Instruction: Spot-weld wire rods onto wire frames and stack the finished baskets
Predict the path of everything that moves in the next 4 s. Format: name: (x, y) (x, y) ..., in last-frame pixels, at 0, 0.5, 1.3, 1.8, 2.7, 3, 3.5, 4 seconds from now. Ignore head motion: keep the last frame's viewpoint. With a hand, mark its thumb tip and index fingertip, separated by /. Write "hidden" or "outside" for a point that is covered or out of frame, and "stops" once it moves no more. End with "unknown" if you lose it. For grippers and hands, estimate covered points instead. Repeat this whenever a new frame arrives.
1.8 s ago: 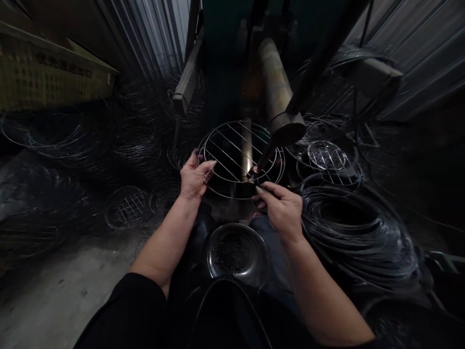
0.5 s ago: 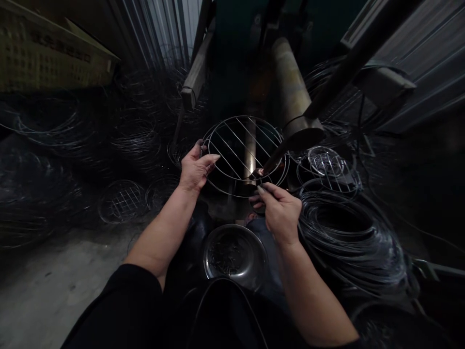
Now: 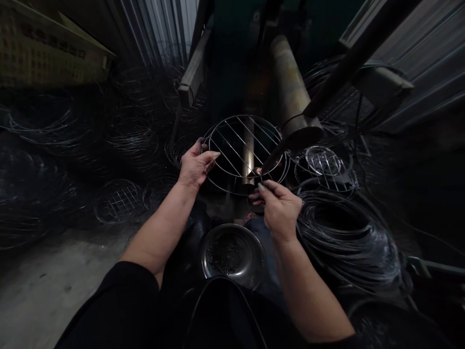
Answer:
short wire rod: hidden hidden hidden (235, 271) (287, 224) (259, 188) (257, 183) (258, 181)
left hand: (219, 154)/(208, 140) (220, 151)/(210, 138) (221, 144)/(208, 135) (223, 147)/(210, 135) (224, 159)/(211, 154) (224, 160)/(210, 153) (223, 157)/(208, 150) (223, 156)/(209, 145)
right hand: (259, 184)/(259, 184) (259, 182)/(260, 182) (224, 267)/(221, 262) (238, 274)/(231, 274) (287, 230)/(284, 223) (261, 192)/(256, 188) (257, 187)/(257, 187) (257, 185)/(258, 184)

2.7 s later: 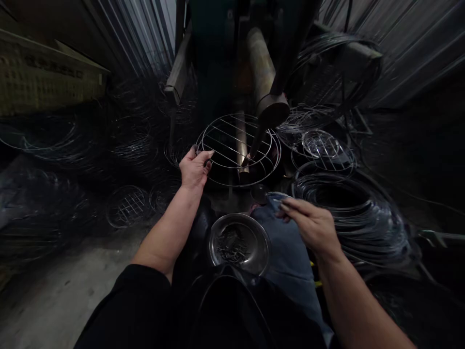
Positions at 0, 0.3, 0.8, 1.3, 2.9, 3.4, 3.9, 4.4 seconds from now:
round wire rack: (238, 148) (238, 148) (233, 144) (233, 143) (236, 145) (228, 153) stops
short wire rod: (279, 203) (249, 173) (247, 169) (248, 167) (249, 167) hidden hidden hidden
short wire rod: hidden hidden hidden hidden hidden hidden (243, 242) (261, 197)
left hand: (214, 151)/(203, 148) (214, 151)/(201, 147) (213, 149)/(200, 145) (213, 147)/(200, 140) (213, 145)/(202, 140) (195, 160)/(193, 163) (189, 146)/(182, 148) (200, 150)/(189, 147)
right hand: (279, 208)/(278, 203) (251, 176)/(247, 173) (248, 172)/(248, 173) (247, 170)/(249, 170) (249, 168)/(250, 168) (237, 230)/(233, 227) (242, 245)/(242, 245) (259, 200)/(259, 197)

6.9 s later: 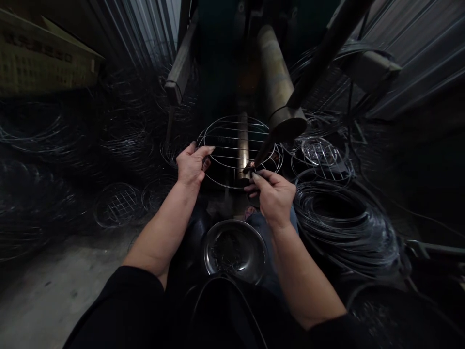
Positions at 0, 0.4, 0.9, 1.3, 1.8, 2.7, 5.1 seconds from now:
round wire rack: (240, 151) (240, 153) (236, 154) (233, 156) (235, 160) (234, 156) (239, 153)
short wire rod: hidden hidden hidden hidden (268, 203) (251, 183) hidden
right hand: (254, 175)/(252, 176) (253, 181)/(251, 179) (239, 224)/(233, 221) (235, 256)/(228, 253) (275, 206)/(269, 203) (253, 183)/(252, 181) (226, 263)/(221, 261)

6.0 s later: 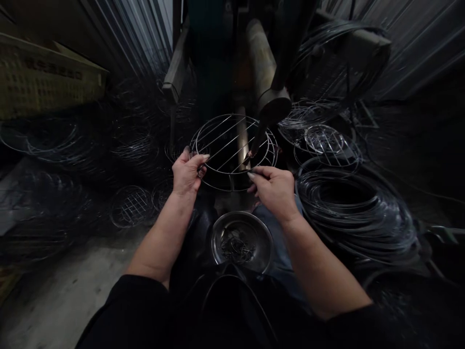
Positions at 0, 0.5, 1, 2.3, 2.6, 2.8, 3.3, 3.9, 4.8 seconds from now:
short wire rod: (248, 172) (247, 173) (245, 175) (249, 165) (250, 161) (250, 164) hidden hidden hidden
short wire rod: hidden hidden hidden hidden hidden hidden hidden (274, 226) (248, 172)
left hand: (209, 155)/(195, 150) (208, 153)/(195, 147) (207, 153)/(195, 146) (210, 145)/(199, 139) (210, 145)/(200, 137) (212, 144)/(201, 137) (209, 132)/(198, 128) (205, 145)/(194, 135) (206, 154)/(193, 143)
right hand: (249, 174)/(247, 172) (248, 176)/(248, 173) (244, 176)/(245, 175) (250, 166)/(250, 165) (250, 163)/(250, 164) (250, 162)/(249, 164) (236, 248)/(232, 246) (273, 225)/(273, 221) (248, 172)/(248, 171)

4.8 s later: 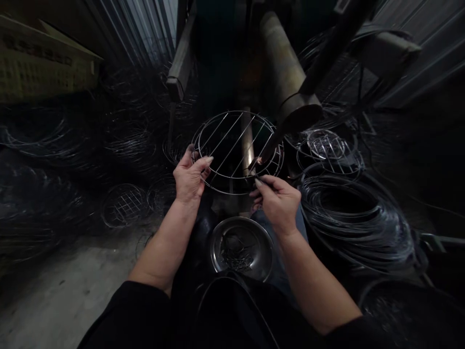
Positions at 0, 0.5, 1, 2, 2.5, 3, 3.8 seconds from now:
round wire rack: (238, 151) (241, 148) (243, 145) (245, 149) (239, 152) (231, 159) (233, 155)
short wire rod: hidden hidden hidden hidden hidden (260, 239) (263, 172)
left hand: (212, 157)/(196, 144) (216, 153)/(200, 142) (216, 151)/(201, 140) (216, 148)/(205, 144) (209, 144)/(199, 142) (204, 153)/(193, 151) (201, 148)/(191, 148)
right hand: (257, 179)/(256, 177) (259, 178)/(259, 178) (260, 178)/(260, 178) (263, 171)/(260, 174) unknown

